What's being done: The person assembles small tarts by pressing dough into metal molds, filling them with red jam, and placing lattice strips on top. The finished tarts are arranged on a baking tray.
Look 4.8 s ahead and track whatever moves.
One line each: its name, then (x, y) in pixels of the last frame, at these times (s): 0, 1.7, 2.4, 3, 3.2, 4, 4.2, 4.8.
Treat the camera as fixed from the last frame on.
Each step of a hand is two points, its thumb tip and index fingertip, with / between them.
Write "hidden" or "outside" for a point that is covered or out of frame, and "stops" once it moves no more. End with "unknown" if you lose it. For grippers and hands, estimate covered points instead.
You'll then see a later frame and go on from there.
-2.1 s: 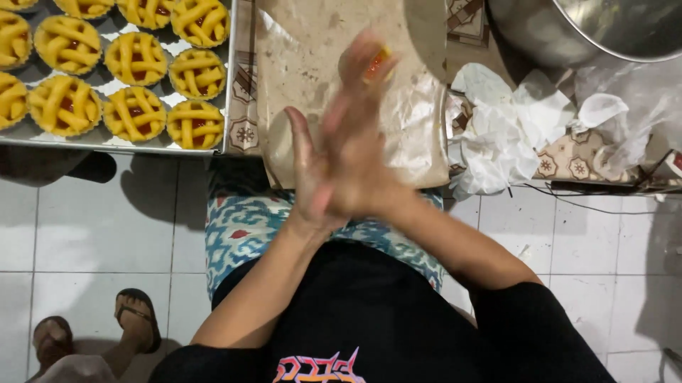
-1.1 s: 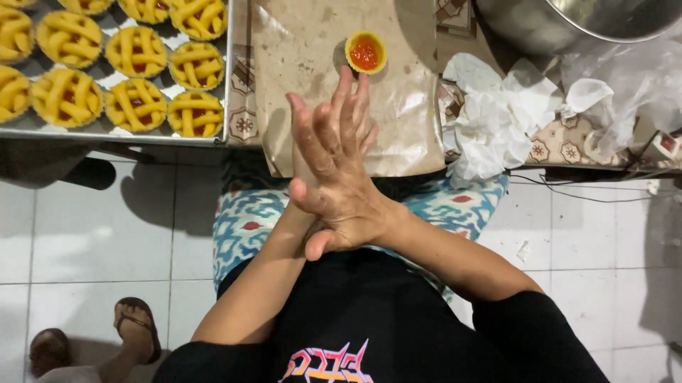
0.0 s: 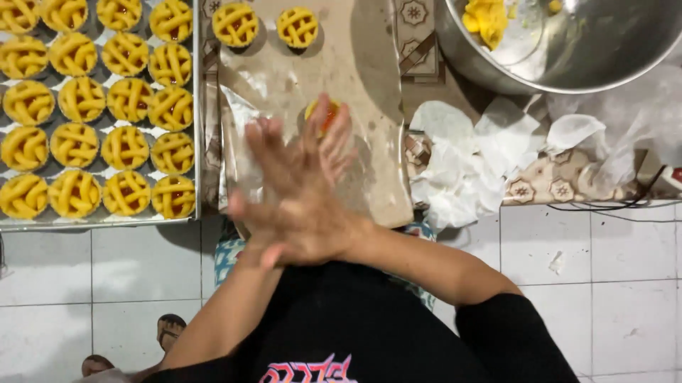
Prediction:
yellow dough strip: hidden hidden hidden (286, 134) (270, 156) (285, 134) (279, 138) (295, 139)
left hand: (237, 187)/(266, 112) (254, 61)/(325, 35) (251, 92)/(316, 64) (248, 98)/(321, 75) (245, 98)/(302, 70) (248, 98)/(307, 63) (259, 90)/(314, 68) (238, 89)/(306, 63)
right hand: (305, 129)/(309, 52) (264, 215)/(249, 139) (299, 90)/(319, 17) (271, 167)/(272, 88) (295, 115)/(271, 92) (269, 165)/(271, 85) (291, 115)/(295, 69) (306, 160)/(315, 134)

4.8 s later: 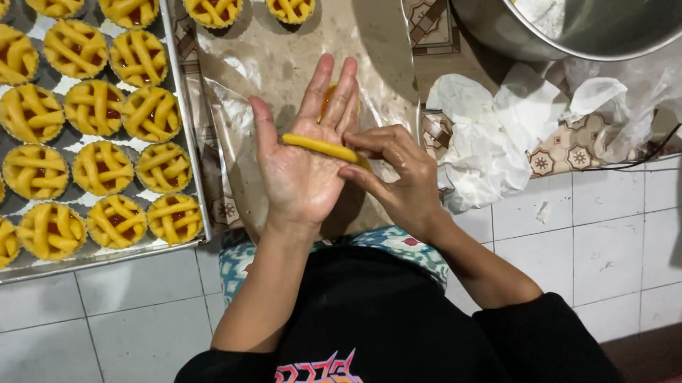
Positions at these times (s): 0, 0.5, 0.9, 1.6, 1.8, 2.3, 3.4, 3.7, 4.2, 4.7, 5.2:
yellow dough strip: (325, 149) (343, 150) (304, 138) (342, 160) hidden hidden hidden (309, 159) (303, 166) (299, 178) (334, 162)
left hand: (251, 97)/(328, 56) (344, 135)/(315, 84) (318, 124)/(297, 63) (283, 108)/(346, 81) (224, 138)/(312, 84) (228, 135)/(299, 64) (234, 146)/(316, 79) (279, 136)/(282, 106) (239, 119)/(292, 99) (243, 121)/(311, 71) (256, 104)/(324, 79)
right hand: (341, 172)/(349, 142) (356, 148)/(364, 144) (412, 128)/(410, 126) (303, 129)/(297, 41) (276, 213)/(257, 151) (296, 290)/(281, 225) (251, 284)/(255, 195) (294, 184)/(301, 103) (302, 216)/(323, 103) (291, 240)/(320, 137) (375, 127)/(324, 29)

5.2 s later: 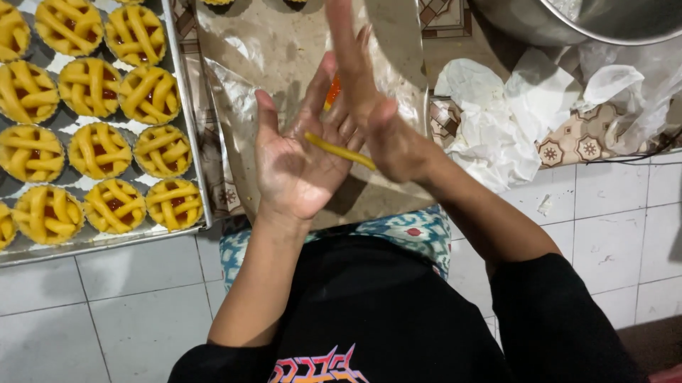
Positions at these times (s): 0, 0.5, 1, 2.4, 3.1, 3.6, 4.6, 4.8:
yellow dough strip: (340, 151) (320, 137) (350, 144) (367, 158) hidden hidden (342, 160) (339, 153)
left hand: (260, 89)/(330, 63) (242, 84)/(308, 44) (350, 156)/(348, 136) (372, 170)/(365, 144) (307, 196)/(353, 134) (265, 149)/(338, 86) (274, 110)/(362, 103) (293, 125)/(346, 100)
right hand: (387, 113)/(334, 7) (336, 149)/(341, 111) (361, 160)/(357, 139) (357, 170)/(365, 129) (301, 158)/(328, 55) (361, 170)/(384, 57) (411, 98)/(389, 14) (318, 118)/(355, 32)

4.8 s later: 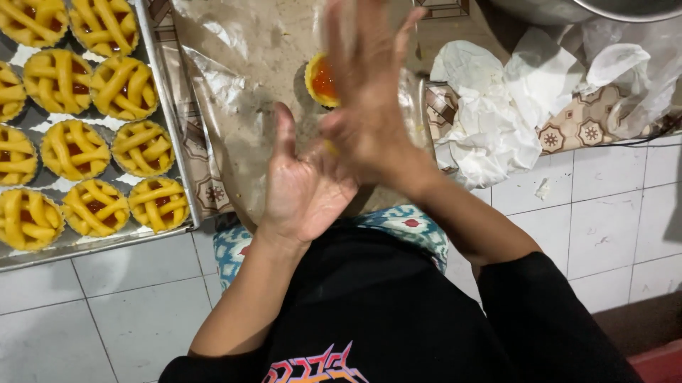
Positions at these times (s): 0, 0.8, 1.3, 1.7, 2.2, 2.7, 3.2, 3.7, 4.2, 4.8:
yellow dough strip: (331, 148) (341, 146) (372, 158) (358, 164) (341, 173) (325, 181) (316, 173) (308, 166) (319, 167) (347, 145)
left hand: (280, 120)/(337, 90) (263, 103)/(352, 89) (296, 123)/(386, 101) (261, 148)/(251, 120) (229, 195)/(278, 95) (249, 100)/(321, 62) (235, 104)/(305, 54) (241, 98)/(328, 59) (240, 107)/(317, 53) (332, 147)/(339, 134)
right hand: (308, 111)/(345, 16) (405, 75)/outside (347, 100)/outside (333, 141)/(319, 72) (296, 271)/(269, 191) (376, 109)/(367, 47) (294, 287)/(264, 206) (312, 219)/(283, 119) (323, 188)/(331, 156) (361, 160)/(357, 140)

